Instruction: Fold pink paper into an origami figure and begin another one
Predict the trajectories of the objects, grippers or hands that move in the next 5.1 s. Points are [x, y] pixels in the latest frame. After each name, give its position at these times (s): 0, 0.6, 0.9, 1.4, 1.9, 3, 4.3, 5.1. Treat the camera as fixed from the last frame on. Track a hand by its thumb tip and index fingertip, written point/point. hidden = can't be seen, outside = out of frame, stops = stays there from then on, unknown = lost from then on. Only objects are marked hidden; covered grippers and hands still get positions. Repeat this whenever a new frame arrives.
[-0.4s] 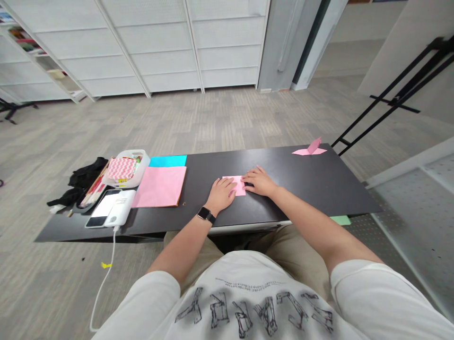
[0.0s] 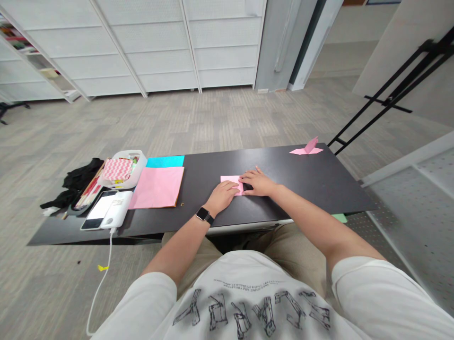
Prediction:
pink origami paper being folded: [231, 185] [232, 184] [232, 185] [232, 184] [233, 179] [202, 169] [228, 183] [228, 184]
left hand: [234, 193]/[241, 194] [241, 201]/[246, 197] [241, 201]/[245, 197] [240, 200]/[245, 197] [220, 184]/[217, 173] [196, 172]/[191, 165] [231, 193]/[231, 192] [230, 194]/[232, 190]
right hand: [244, 194]/[237, 182] [242, 184]/[239, 173] [241, 177]/[241, 167] [244, 176]/[239, 174] [248, 185]/[238, 181] [251, 184]/[240, 175] [248, 182]/[243, 182] [247, 180]/[244, 176]

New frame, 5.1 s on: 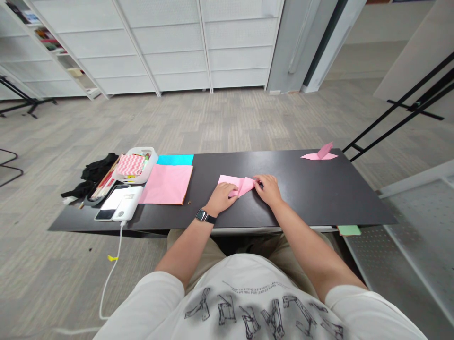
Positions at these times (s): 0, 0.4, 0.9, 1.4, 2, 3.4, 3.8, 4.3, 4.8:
right hand: [255, 183]/[252, 179] [253, 182]/[253, 178] [253, 182]/[253, 179] [252, 184]/[250, 184] [246, 196]/[242, 196] [260, 180]/[259, 177] [258, 181]/[257, 180] [256, 182]/[256, 183] [247, 193]/[254, 182]

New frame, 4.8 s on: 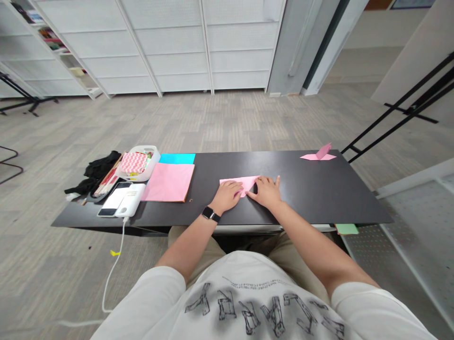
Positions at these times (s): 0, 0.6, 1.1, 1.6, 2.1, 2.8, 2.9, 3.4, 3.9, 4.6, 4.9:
pink origami paper being folded: [239, 185] [239, 185] [239, 185] [232, 183] [237, 175] [240, 185] [240, 185] [241, 181] stops
left hand: [240, 193]/[245, 188] [240, 193]/[245, 188] [241, 193]/[245, 189] [239, 191]/[241, 186] [233, 181]/[234, 183] [231, 183]/[231, 184] [230, 183]/[231, 184] [239, 189]/[239, 180] [240, 189]/[240, 186] stops
right hand: [247, 191]/[254, 181] [252, 182]/[260, 172] [265, 171]/[269, 164] [253, 185]/[248, 180] [261, 174]/[258, 165] [259, 176]/[255, 173] [258, 176]/[254, 174] [259, 183]/[250, 178] stops

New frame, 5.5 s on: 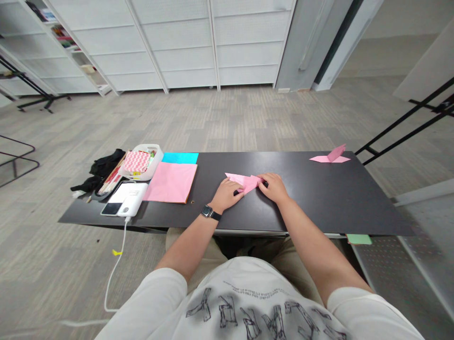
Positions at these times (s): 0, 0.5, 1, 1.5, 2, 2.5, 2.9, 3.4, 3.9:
right hand: [259, 183]/[256, 179] [258, 182]/[256, 177] [257, 182]/[257, 176] [258, 181]/[257, 176] [260, 181]/[258, 178] [246, 193]/[249, 191] [254, 187]/[258, 188] [263, 182]/[269, 183] [264, 169]/[269, 170]

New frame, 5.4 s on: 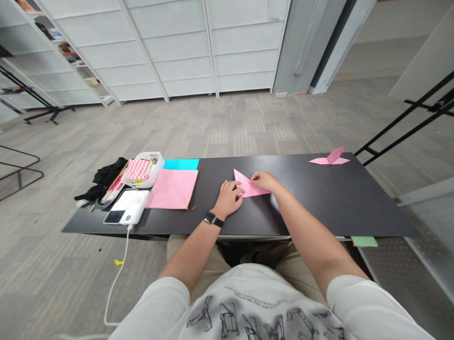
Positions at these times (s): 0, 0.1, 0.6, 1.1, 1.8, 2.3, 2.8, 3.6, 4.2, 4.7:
pink origami paper being folded: [248, 186] [248, 185] [247, 179] [244, 177] [243, 179] [239, 178] [233, 179] [247, 198] stops
left hand: [240, 197]/[245, 194] [240, 195]/[243, 188] [232, 187]/[234, 183] [234, 184]/[233, 183] [227, 179]/[232, 178] [225, 178]/[226, 176] [219, 177]/[219, 176] [243, 183]/[249, 180] [238, 186]/[242, 187] [235, 189]/[243, 189]
right hand: [253, 183]/[251, 183] [254, 182]/[252, 182] [254, 180]/[255, 181] [254, 184]/[252, 184] [250, 188]/[247, 188] [246, 192]/[243, 193] [263, 179]/[262, 174] [267, 176]/[262, 178] [244, 183]/[242, 182] [245, 187]/[241, 187]

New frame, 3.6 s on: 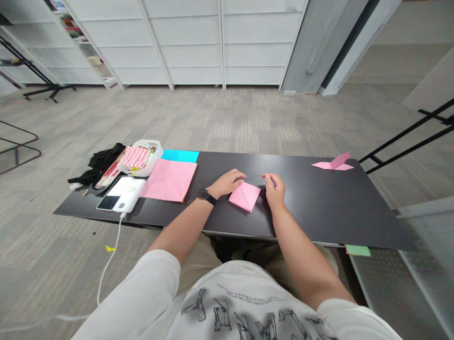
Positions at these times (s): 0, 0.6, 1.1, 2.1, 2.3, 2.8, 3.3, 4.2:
left hand: [242, 181]/[248, 179] [236, 184]/[241, 185] [233, 186]/[241, 187] [222, 205]/[231, 203] [229, 192]/[231, 191] [242, 196]/[244, 183] [241, 196]/[246, 186] [241, 195]/[246, 190]
right hand: [267, 176]/[261, 177] [243, 181]/[241, 180] [243, 185]/[240, 185] [244, 187]/[241, 187] [245, 189]/[240, 186] [246, 189]/[242, 188] [248, 190]/[245, 188] [271, 198]/[266, 194]

